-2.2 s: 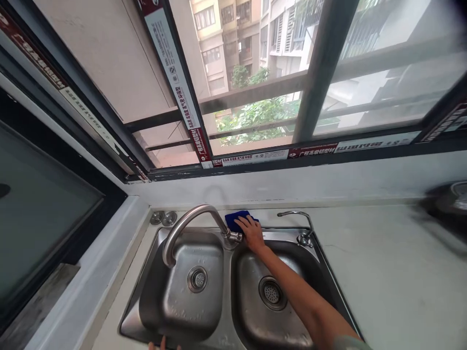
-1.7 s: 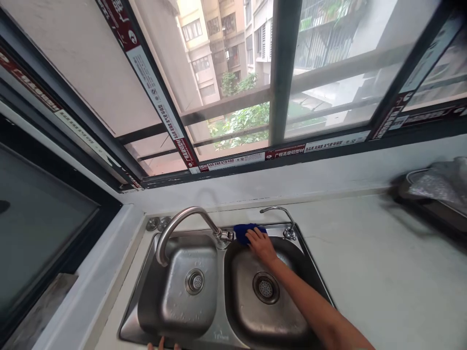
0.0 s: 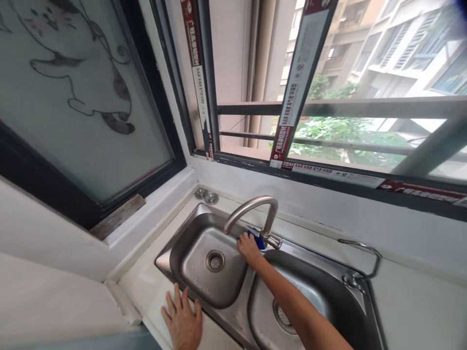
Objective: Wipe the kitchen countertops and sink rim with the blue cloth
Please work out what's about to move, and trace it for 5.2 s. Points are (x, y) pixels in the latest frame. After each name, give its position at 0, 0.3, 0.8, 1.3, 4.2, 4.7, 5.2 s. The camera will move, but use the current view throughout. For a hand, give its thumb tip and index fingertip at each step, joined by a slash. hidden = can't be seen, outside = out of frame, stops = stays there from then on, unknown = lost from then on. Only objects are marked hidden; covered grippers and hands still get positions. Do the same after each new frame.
blue cloth: (257, 241) (250, 232) (239, 268) (227, 316) (402, 319) outside outside
right hand: (240, 242)/(237, 242) (246, 235)/(243, 234) (239, 277)/(235, 267) (243, 335)/(234, 322) (385, 315)/(368, 302) outside outside

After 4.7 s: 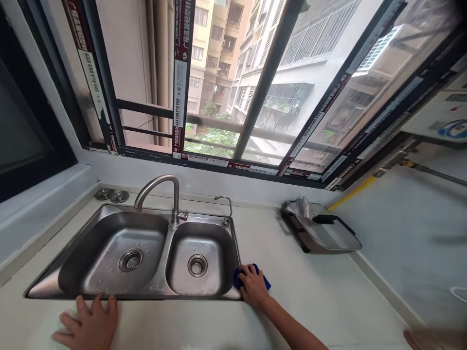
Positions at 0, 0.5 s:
blue cloth: (250, 278) (259, 294)
right hand: (244, 289)/(238, 280) (250, 304)/(239, 287)

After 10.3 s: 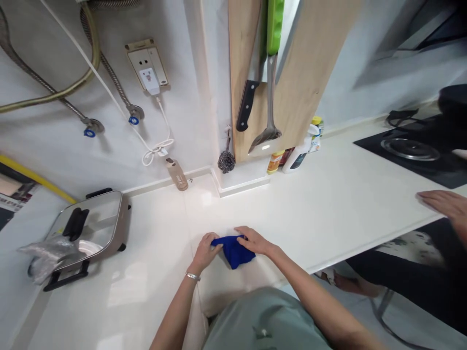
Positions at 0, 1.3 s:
blue cloth: (234, 250) (208, 239)
left hand: (221, 244)/(221, 240) (195, 235)/(196, 227)

